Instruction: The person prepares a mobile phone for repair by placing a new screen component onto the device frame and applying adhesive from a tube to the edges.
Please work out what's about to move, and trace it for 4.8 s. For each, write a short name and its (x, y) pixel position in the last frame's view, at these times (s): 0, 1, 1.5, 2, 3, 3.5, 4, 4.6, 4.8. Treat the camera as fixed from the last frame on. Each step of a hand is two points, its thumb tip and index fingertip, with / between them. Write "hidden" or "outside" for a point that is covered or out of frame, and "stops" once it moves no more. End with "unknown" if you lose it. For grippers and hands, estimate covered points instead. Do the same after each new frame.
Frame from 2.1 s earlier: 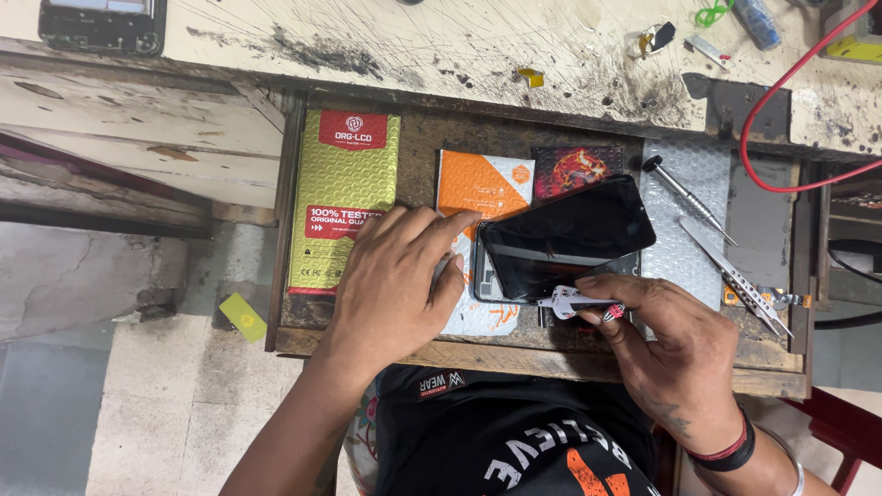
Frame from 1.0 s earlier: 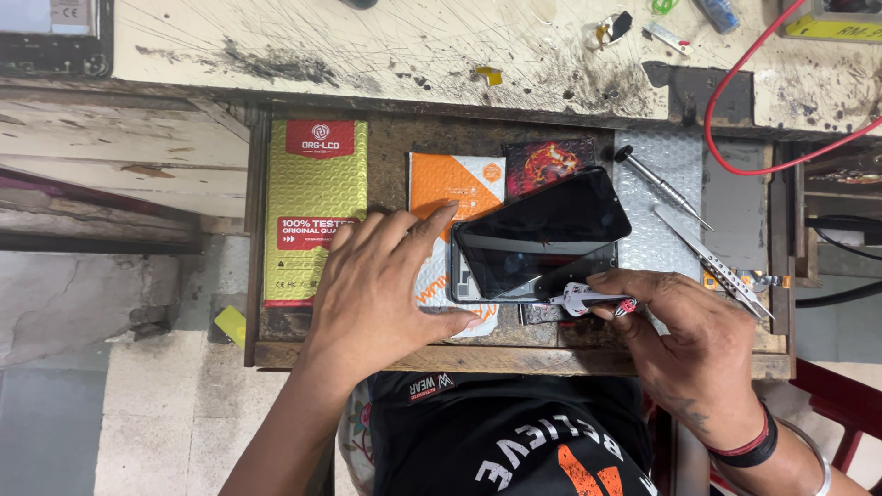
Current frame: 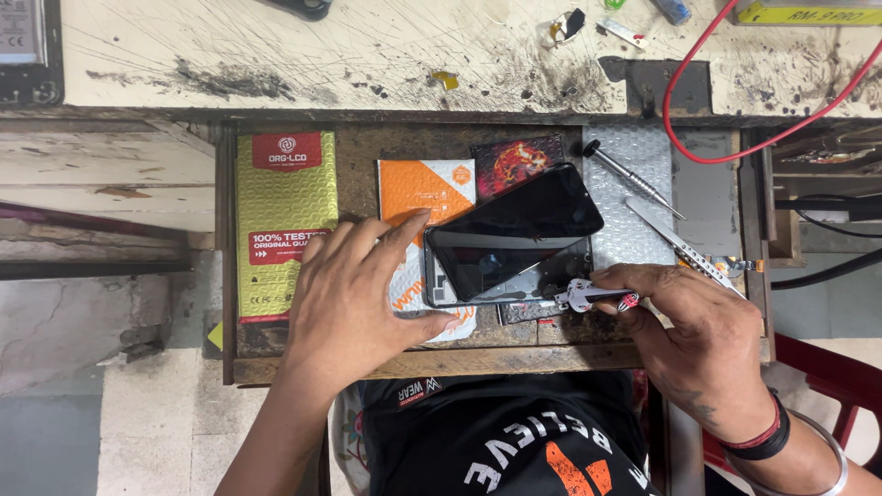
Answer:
white adhesive tube: (595, 296) (624, 293) (637, 292) (642, 290) (644, 283) (644, 279) (644, 275) (659, 265) (683, 297)
left hand: (448, 331)/(423, 206) (447, 325)/(426, 213) (447, 326)/(426, 212) (446, 326)/(425, 211) (445, 326)/(425, 213) (444, 327)/(424, 212) (445, 327)/(423, 213) (449, 318)/(419, 216) (428, 303)/(411, 254)
right hand: (621, 302)/(610, 276) (655, 303)/(641, 275) (672, 304)/(655, 276) (670, 304)/(656, 276) (672, 296)/(659, 265) (669, 290)/(659, 260) (666, 285)/(657, 258) (678, 283)/(674, 252) (680, 313)/(689, 283)

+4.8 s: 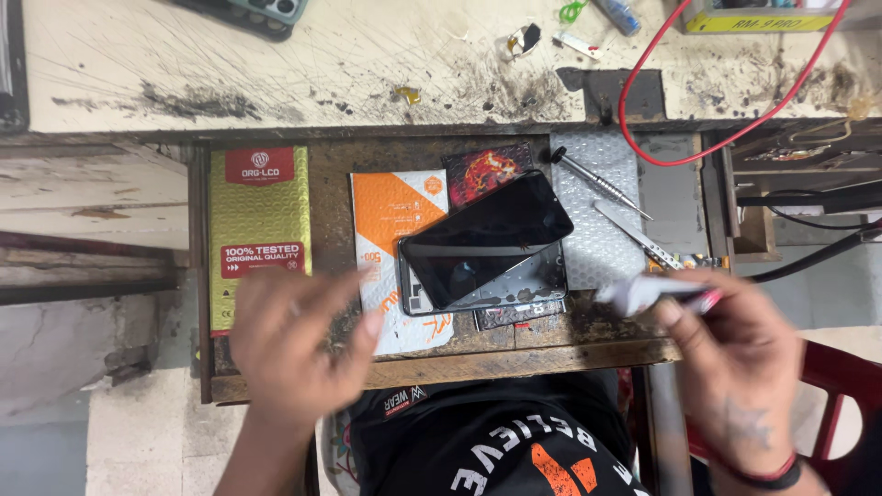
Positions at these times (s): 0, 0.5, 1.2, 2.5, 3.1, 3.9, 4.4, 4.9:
white adhesive tube: (653, 293) (533, 417) (579, 335) (509, 239) (589, 313) (607, 278) (609, 294) (612, 310)
black phone screen panel: (487, 241) (487, 241) (485, 231) (427, 293) (438, 284) (445, 276) (440, 277) (435, 278)
dark phone body frame: (484, 276) (484, 276) (500, 265) (443, 248) stops
left hand: (398, 314)/(377, 268) (498, 429)/(504, 387) (432, 351)/(394, 250) (525, 379)/(507, 315) (396, 341)/(372, 292) (360, 294)/(342, 284) (354, 293)/(339, 285) (351, 292)/(338, 284)
right hand: (651, 310)/(658, 279) (549, 411)/(531, 392) (594, 341)/(573, 318) (522, 249)/(499, 225) (607, 324)/(613, 302) (620, 283)/(626, 246) (607, 243)/(537, 206) (611, 288)/(537, 240)

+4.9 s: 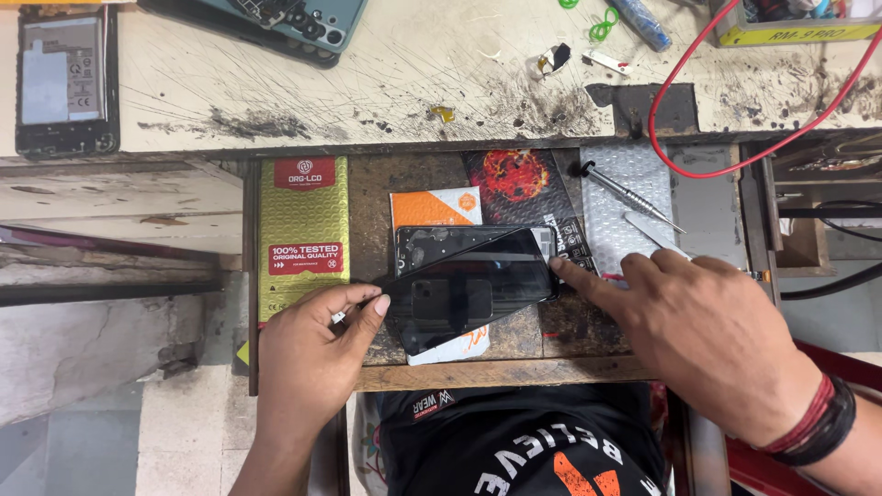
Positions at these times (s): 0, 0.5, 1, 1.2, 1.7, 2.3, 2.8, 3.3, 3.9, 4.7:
white adhesive tube: (640, 330) (642, 346) (658, 324) (662, 335) (640, 346) (454, 290) (431, 289) (430, 290) (429, 295) (430, 304)
black phone screen panel: (466, 291) (465, 288) (473, 267) (478, 258) (479, 250) (477, 241) stops
left hand: (386, 302)/(373, 293) (384, 299)/(371, 287) (390, 257)/(379, 242) (398, 239)/(389, 225) (402, 211)/(397, 201) (401, 213)/(407, 200) stops
right hand: (640, 309)/(567, 258) (657, 346)/(613, 277) (692, 329)/(664, 298) (690, 339)/(662, 312) (647, 357)/(634, 322) (464, 306)/(470, 270) (437, 304)/(444, 271) (438, 305)/(444, 275) (436, 310)/(443, 281) (439, 317)/(444, 291)

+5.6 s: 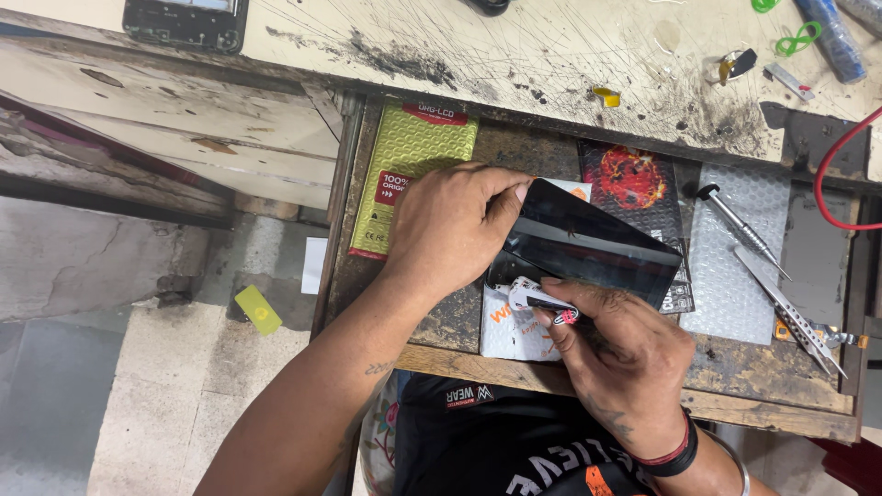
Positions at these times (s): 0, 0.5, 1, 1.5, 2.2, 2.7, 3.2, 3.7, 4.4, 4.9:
white adhesive tube: (537, 299) (542, 299) (547, 299) (554, 301) (570, 304) (586, 309) (597, 311) (610, 313) (632, 319) (645, 322)
right hand: (545, 314)/(557, 286) (550, 314)/(561, 287) (557, 316)/(567, 287) (561, 319)/(573, 291) (577, 321)/(589, 293) (592, 323)/(605, 295) (605, 324)/(617, 298) (616, 328)/(628, 301) (643, 334)/(652, 306) (658, 339)/(665, 309)

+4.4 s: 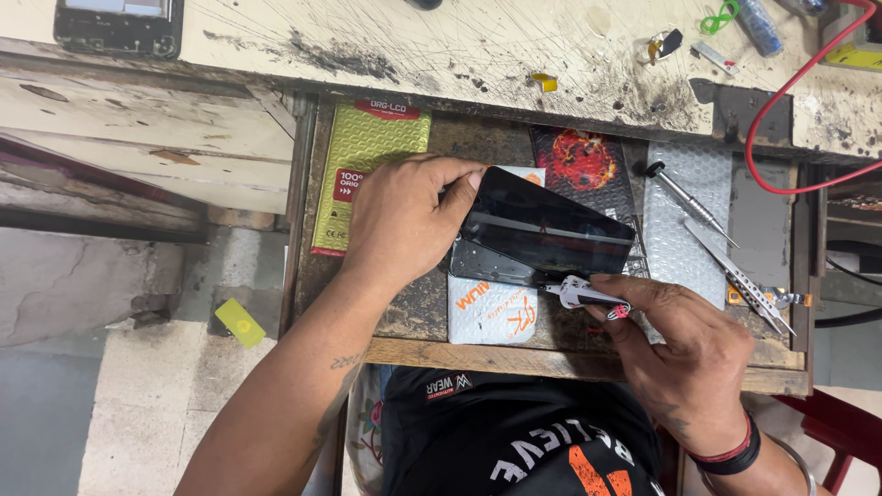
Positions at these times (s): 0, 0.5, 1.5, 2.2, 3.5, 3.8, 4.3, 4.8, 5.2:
white adhesive tube: (588, 296) (606, 299) (634, 304) (651, 309) (753, 341) stops
right hand: (602, 311)/(607, 282) (617, 314)/(620, 285) (650, 322)/(647, 289) (671, 330)/(666, 294) (502, 332)/(479, 258) (513, 317)/(468, 242) (514, 309)/(463, 238) (489, 342)/(464, 254) (553, 321)/(574, 309)

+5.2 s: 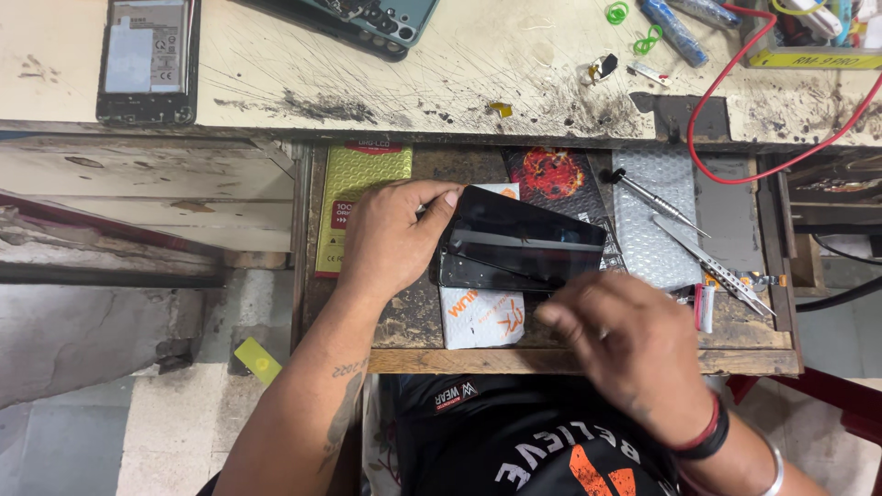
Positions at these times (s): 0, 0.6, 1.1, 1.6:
black phone screen panel: (524, 237) (514, 239) (506, 248) (509, 249)
left hand: (457, 195)/(457, 188) (447, 198)/(448, 195) (435, 187)/(441, 188) (416, 184)/(427, 157)
right hand: (539, 320)/(557, 308) (491, 290)/(494, 190) (492, 297)/(483, 203) (491, 298)/(486, 206)

